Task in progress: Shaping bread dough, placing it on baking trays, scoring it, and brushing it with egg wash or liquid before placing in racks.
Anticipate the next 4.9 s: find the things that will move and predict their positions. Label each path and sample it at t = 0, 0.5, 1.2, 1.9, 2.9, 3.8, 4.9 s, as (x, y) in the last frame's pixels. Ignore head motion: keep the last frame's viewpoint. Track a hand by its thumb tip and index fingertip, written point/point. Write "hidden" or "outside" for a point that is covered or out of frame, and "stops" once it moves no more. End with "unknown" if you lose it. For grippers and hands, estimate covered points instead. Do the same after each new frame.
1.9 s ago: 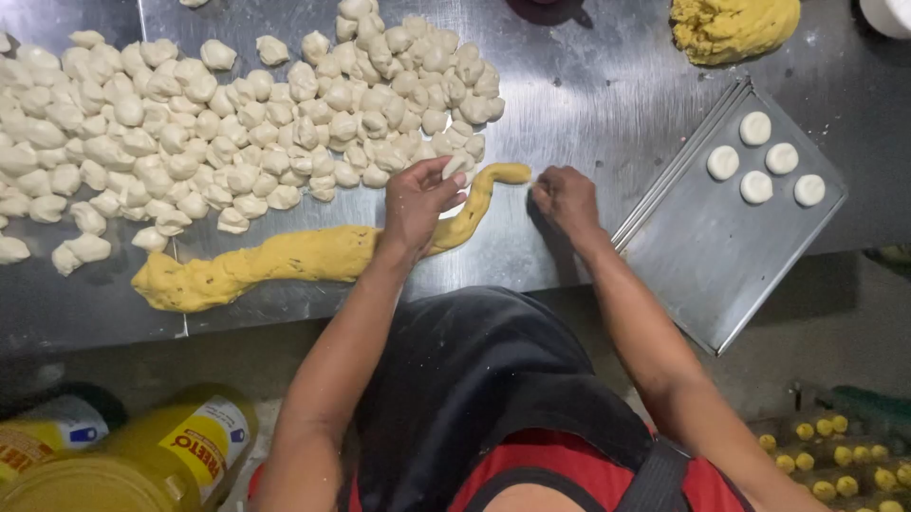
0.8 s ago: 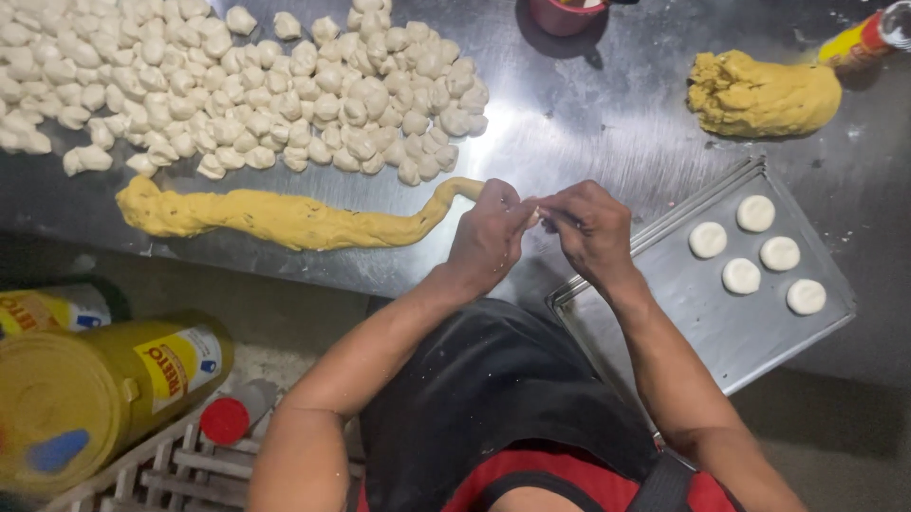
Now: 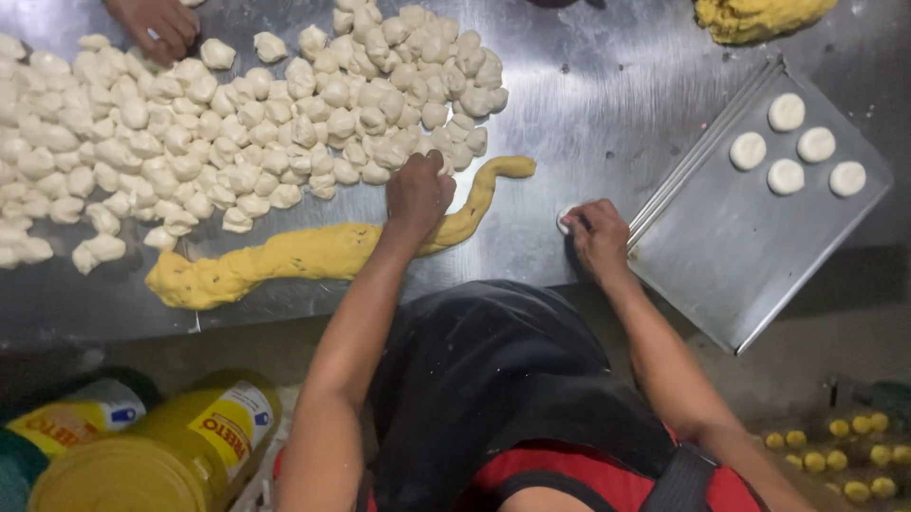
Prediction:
metal baking tray: (759, 203) (759, 203) (759, 203) (747, 195) (760, 184) stops
long yellow dough rope: (335, 252) (335, 252) (335, 252) (335, 252) (341, 248) (362, 242) (377, 242)
white dough piece: (568, 219) (561, 222) (828, 200) (826, 187) stops
left hand: (443, 178)/(439, 168) (412, 209)/(400, 199) (608, 164)/(599, 143) (675, 211)/(660, 183) (464, 240)/(464, 227) (544, 257)/(519, 202) (349, 146)/(340, 136)
right hand: (566, 218)/(572, 213) (554, 177)/(590, 145) (817, 210)/(846, 195) (772, 278)/(745, 282) (540, 231)/(530, 217) (551, 232)/(568, 178) (580, 156)/(586, 136)

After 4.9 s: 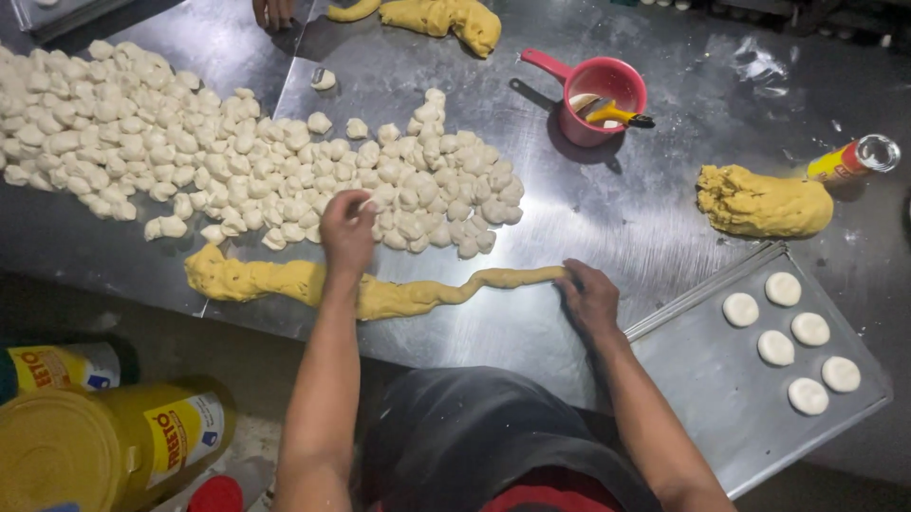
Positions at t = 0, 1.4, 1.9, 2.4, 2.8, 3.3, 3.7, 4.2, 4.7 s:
long yellow dough rope: (373, 296) (338, 290) (338, 290) (338, 290) (338, 290) (338, 290) (338, 290) (338, 290) (351, 298)
white dough piece: (367, 205) (510, 292) (540, 320) (535, 339) (531, 332) (521, 338) (638, 360) (705, 326) (706, 331)
white dough piece: hidden hidden hidden (481, 237) (469, 237) (373, 260) (442, 268) (490, 291) (419, 306)
left hand: (371, 206)/(367, 197) (507, 287)/(514, 280) (533, 302)/(550, 278) (477, 270)/(480, 251) (469, 250)/(467, 239) (378, 261)/(371, 246) (441, 271)/(445, 254) (495, 296)/(489, 277) (420, 316)/(413, 292)
right hand: (561, 279)/(569, 264) (508, 300)/(515, 269) (537, 327)/(534, 308) (541, 337)/(536, 329) (530, 334)/(531, 327) (531, 288)/(570, 274) (639, 361)/(646, 352) (678, 338)/(709, 322) (555, 284)/(556, 268)

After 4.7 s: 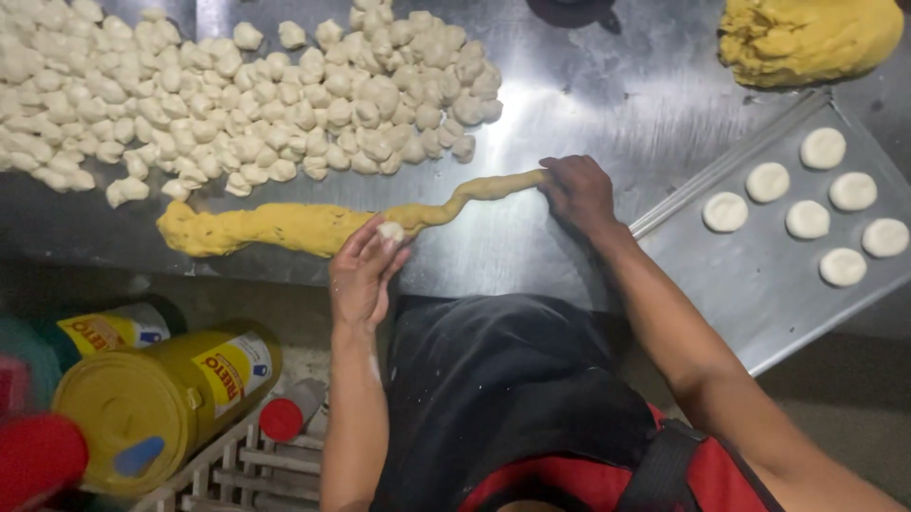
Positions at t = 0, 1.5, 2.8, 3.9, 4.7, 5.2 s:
long yellow dough rope: (335, 229) (322, 223) (322, 223) (322, 223) (319, 224) (313, 225)
white dough piece: (390, 232) (517, 204) (527, 236) (757, 242) (762, 251) (762, 251)
white dough piece: hidden hidden (391, 177) (472, 195) (364, 240) (450, 163)
left hand: (392, 243)/(382, 217) (506, 202)/(521, 191) (400, 188)/(393, 172) (472, 204)/(467, 178) (368, 244)/(359, 228) (457, 186)/(464, 152)
right hand: (543, 183)/(543, 164) (517, 220)/(507, 189) (513, 191)/(545, 175) (730, 247)/(746, 248) (518, 184)/(521, 180) (492, 191)/(496, 168)

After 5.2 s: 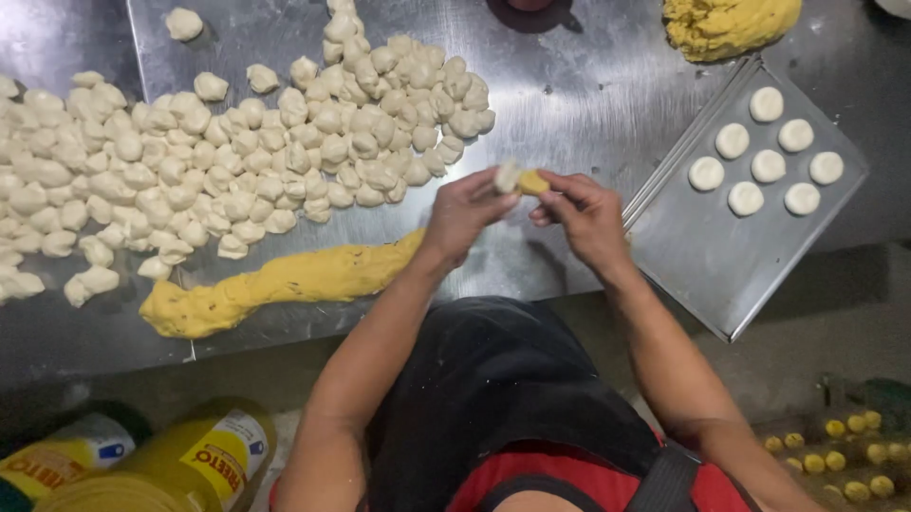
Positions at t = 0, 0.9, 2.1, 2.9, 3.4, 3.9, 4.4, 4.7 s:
white dough piece: (507, 178) (556, 214) (546, 226) (779, 230) stops
white dough piece: hidden hidden (366, 214) (521, 198) (466, 237) (418, 261) (539, 183) (551, 211)
left hand: (511, 198)/(505, 166) (547, 201)/(557, 191) (368, 212)/(349, 184) (554, 204)/(538, 188) (491, 236)/(473, 218) (430, 261)/(420, 252) (548, 189)/(548, 170) (556, 202)/(557, 189)
right hand: (544, 195)/(538, 174) (573, 220)/(563, 199) (533, 180)/(566, 142) (779, 236)/(798, 224) (581, 192)/(582, 176) (547, 186)/(545, 180) (564, 193)/(567, 176) (565, 205)/(568, 191)

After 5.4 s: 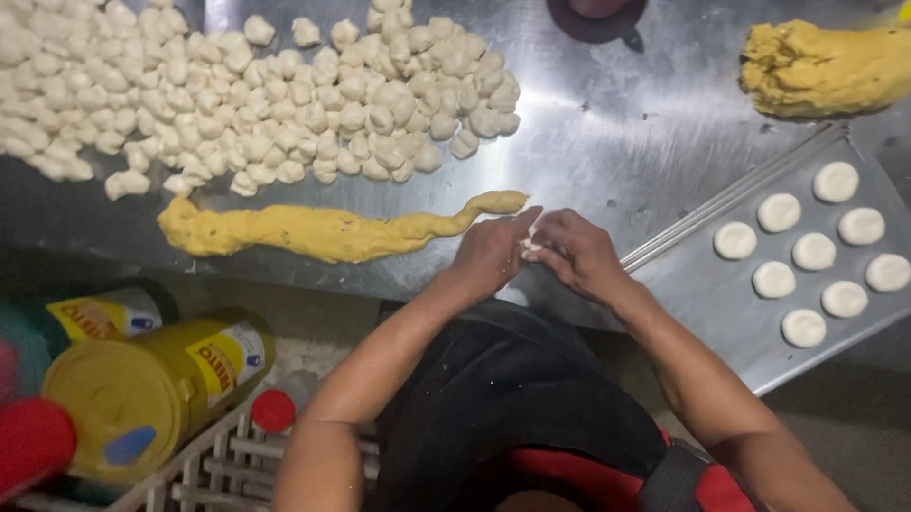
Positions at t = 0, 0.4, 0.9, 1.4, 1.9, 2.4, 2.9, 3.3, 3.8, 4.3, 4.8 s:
long yellow dough rope: (335, 233) (335, 233) (335, 233) (335, 233) (335, 233) (327, 231) (313, 231) stops
white dough piece: (530, 246) (535, 262) (546, 259) (563, 278) (690, 259) (683, 266) stops
white dough piece: hidden (457, 139) (370, 209) (348, 226) (464, 214) (375, 274) (382, 223) (426, 209) (492, 241) (565, 245) (532, 270)
small yellow filling piece: hidden hidden hidden hidden hidden hidden (532, 211) (479, 208) (523, 226) hidden hidden
left hand: (521, 244)/(534, 207) (472, 161)/(462, 142) (388, 216)/(372, 207) (362, 234)/(357, 214) (465, 218)/(459, 191) (375, 276)/(366, 259) (398, 216)/(399, 201) (475, 216)/(490, 190) (527, 225)/(538, 214) (557, 239)/(579, 214) (504, 120)/(498, 105)
right hand: (533, 254)/(535, 233) (542, 261)/(539, 253) (544, 203)/(579, 183) (561, 287)/(565, 268) (671, 276)/(694, 262) (499, 225)/(499, 203) (520, 215)/(528, 201) (483, 224)/(492, 204) (528, 248)/(535, 219) (565, 250)/(571, 235) (545, 273)/(544, 256)

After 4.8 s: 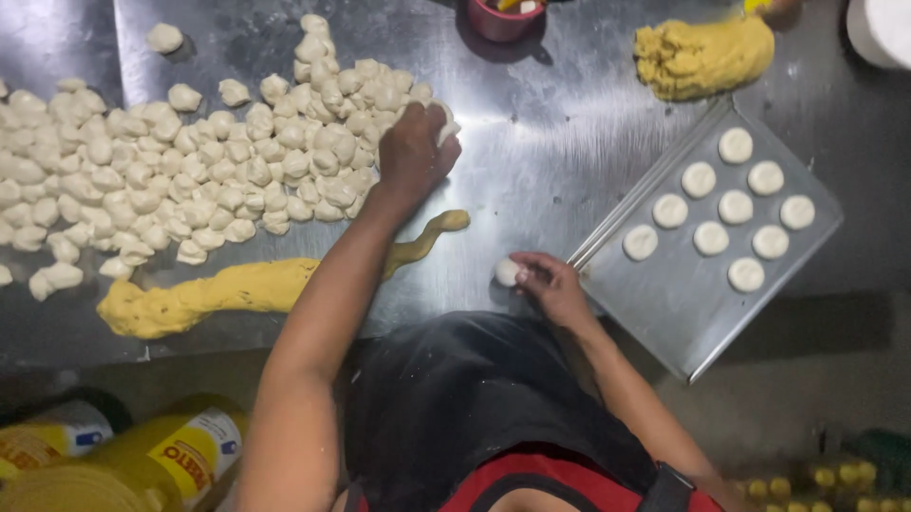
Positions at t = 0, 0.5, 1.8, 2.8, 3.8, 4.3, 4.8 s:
white dough piece: (508, 272) (513, 270) (616, 269) stops
white dough piece: (444, 125) (312, 235) (345, 257) (320, 276) (390, 227) (488, 232) (528, 229)
small yellow filling piece: hidden hidden hidden hidden (514, 191) (486, 229) hidden
left hand: (452, 138)/(443, 125) (320, 245)/(309, 233) (350, 265)/(339, 252) (338, 282)/(311, 259) (394, 224)/(393, 218) (480, 235)/(493, 217) (516, 238)/(526, 222)
right hand: (519, 274)/(515, 259) (508, 227)/(520, 223) (391, 195)/(399, 146) (480, 255)/(474, 229) (516, 206)/(512, 187) (496, 234)/(497, 218) (538, 231)/(533, 218)

